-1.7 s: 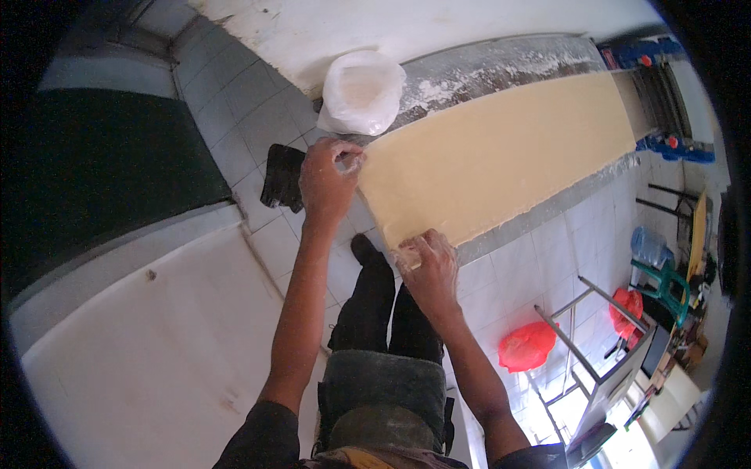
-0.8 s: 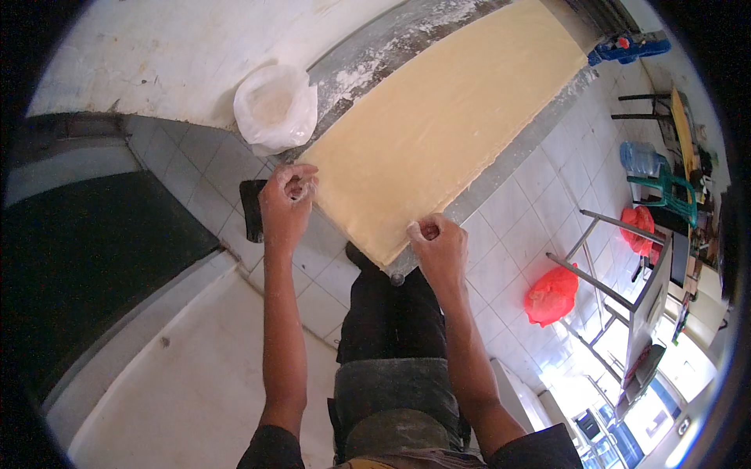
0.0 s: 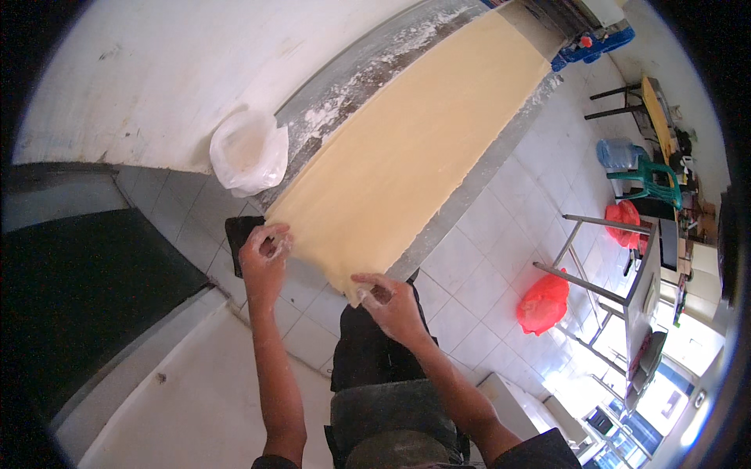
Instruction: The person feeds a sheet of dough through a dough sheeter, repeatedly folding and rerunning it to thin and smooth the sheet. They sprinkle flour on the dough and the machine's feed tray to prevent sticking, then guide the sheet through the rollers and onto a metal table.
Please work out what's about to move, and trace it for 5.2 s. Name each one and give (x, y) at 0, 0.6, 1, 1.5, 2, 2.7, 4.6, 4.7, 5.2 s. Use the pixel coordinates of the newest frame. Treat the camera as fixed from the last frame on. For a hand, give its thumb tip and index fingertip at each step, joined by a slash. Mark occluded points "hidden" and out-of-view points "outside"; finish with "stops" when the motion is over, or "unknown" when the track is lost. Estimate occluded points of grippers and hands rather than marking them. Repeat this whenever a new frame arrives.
long yellow dough sheet: (411, 152) (409, 156) (407, 153) (415, 141) (440, 113) (429, 117) (438, 125) (436, 125) (414, 150)
left hand: (290, 238)/(286, 229) (264, 261)/(263, 252) (275, 265)/(271, 252) (278, 262)/(279, 248) (283, 265)/(293, 254) (292, 231)/(295, 228) (277, 302)/(280, 294) (280, 297)/(278, 292) (293, 286)/(285, 285)
right hand: (364, 294)/(357, 279) (334, 321)/(330, 303) (333, 323)/(328, 304) (390, 282)/(380, 265) (519, 50)/(520, 47) (498, 40)/(497, 38) (540, 71)/(537, 60) (535, 61)/(534, 50) (429, 183)/(417, 171)

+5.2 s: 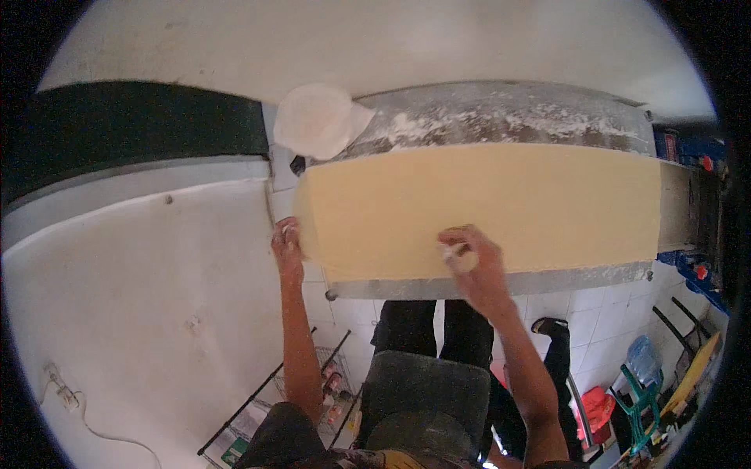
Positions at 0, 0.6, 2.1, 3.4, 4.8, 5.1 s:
long yellow dough sheet: (481, 209) (472, 209) (468, 205) (460, 200) (469, 206) (472, 214)
left hand: (299, 226)/(296, 220) (319, 258)/(318, 245) (318, 245)/(318, 231) (318, 248)/(318, 239) (337, 264)/(338, 256) (330, 261)/(327, 252)
right hand: (446, 255)/(446, 237) (340, 316)/(331, 300) (344, 283)/(340, 268) (333, 258)/(314, 236) (343, 110)/(344, 101) (425, 171)/(434, 162)

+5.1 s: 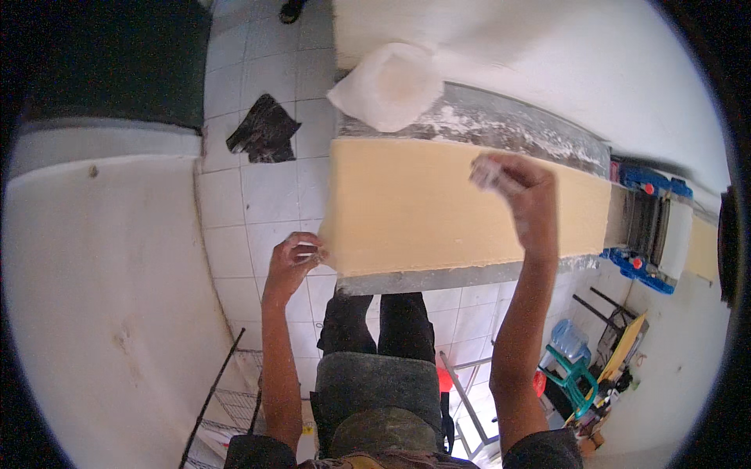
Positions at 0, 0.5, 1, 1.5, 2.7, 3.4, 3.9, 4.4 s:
long yellow dough sheet: (458, 209) (489, 199) stops
left hand: (322, 253)/(317, 241) (391, 207)/(384, 161) (371, 202)/(361, 162) (359, 202)/(346, 166) (283, 256)/(265, 222) (370, 206)/(358, 163) (361, 194)/(345, 155) (380, 212)/(363, 176)
right hand: (488, 167)/(487, 160) (524, 194)/(552, 181) (439, 220)/(460, 180) (513, 185)/(537, 167) (364, 194)/(378, 147) (464, 161)/(498, 141) (582, 216)/(601, 218) (598, 190)/(618, 186)

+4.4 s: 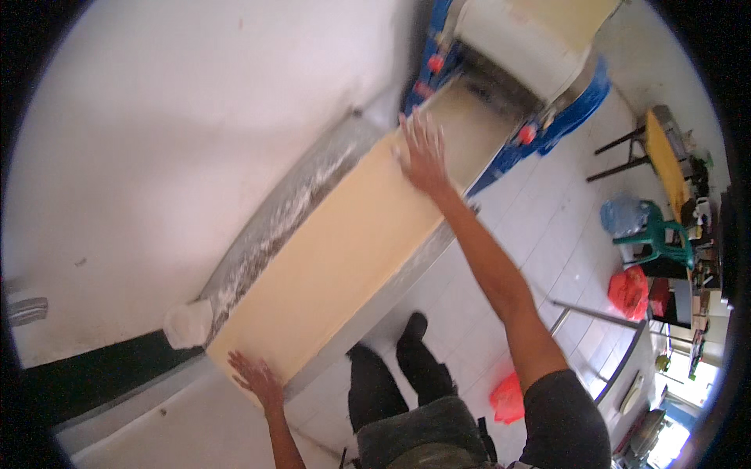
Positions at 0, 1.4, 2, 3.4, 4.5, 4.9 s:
long yellow dough sheet: (569, 19) (569, 19) (555, 7) (556, 0) (560, 14) (478, 112)
left hand: (262, 360)/(237, 351) outside/(427, 2) outside outside (474, 95)/(466, 80) (444, 124)/(433, 114)
right hand: (395, 152)/(405, 119) (585, 51)/(575, 38) (562, 67)/(522, 38) (547, 69)/(509, 37) (500, 128)/(507, 127) (489, 163)/(489, 162)

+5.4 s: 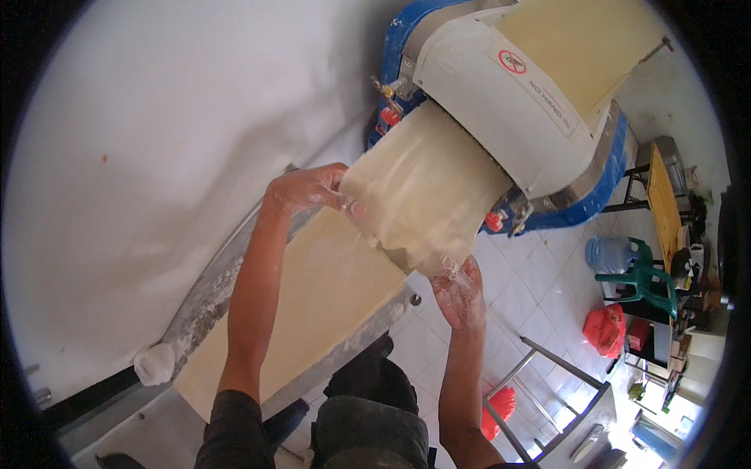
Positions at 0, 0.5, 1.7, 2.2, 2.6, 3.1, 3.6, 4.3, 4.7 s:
long yellow dough sheet: (425, 188) (409, 245) (337, 295) (308, 316) (283, 332) (269, 352) (249, 358) (229, 379) (239, 370)
left hand: (356, 202)/(365, 192) (339, 257)/(343, 251) (275, 292)/(278, 274) (254, 317)/(250, 298) (239, 334)/(233, 314) (226, 351)/(220, 333) (222, 363)/(218, 346) (198, 381)/(191, 365) (198, 379)/(193, 364)
right hand: (448, 260)/(448, 231) (420, 312)/(434, 271) (322, 356)/(329, 336) (302, 378)/(308, 361) (288, 392)/(290, 376) (273, 408)/(276, 393) (265, 419)/(267, 405) (233, 435)/(234, 419) (233, 431)/(232, 417)

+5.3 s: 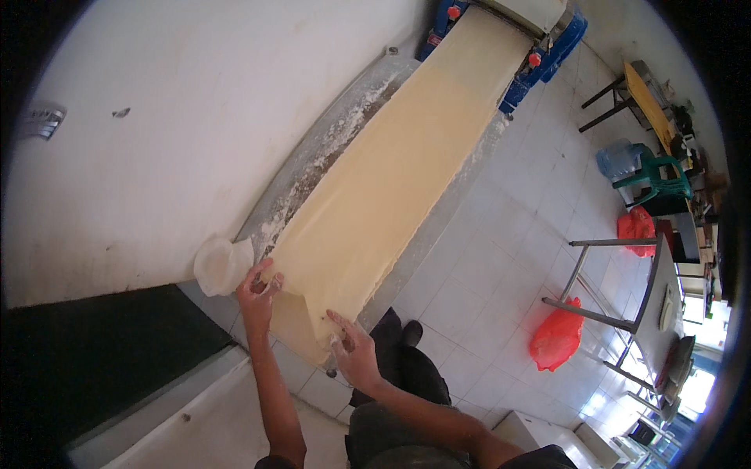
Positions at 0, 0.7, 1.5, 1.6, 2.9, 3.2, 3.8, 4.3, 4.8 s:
long yellow dough sheet: (393, 182) (376, 204) (360, 233) (364, 230) (352, 241) (352, 244) (367, 211) stops
small dough scrap: hidden hidden hidden hidden hidden (287, 372) (398, 308) hidden hidden
left hand: (280, 276)/(271, 262) (279, 300)/(272, 284) (265, 318)/(259, 304) (264, 319)/(257, 303) (301, 365)/(301, 358) (285, 388)/(287, 386) (317, 324)/(290, 312) (301, 297)/(271, 286) (277, 311)/(262, 299)
right hand: (335, 339)/(330, 314) (323, 361)/(316, 343) (313, 380)/(307, 368) (313, 379)/(307, 368) (304, 399)/(299, 387) (318, 403)/(317, 389) (388, 307)/(388, 300) (336, 333)/(331, 329) (233, 285)/(232, 284)

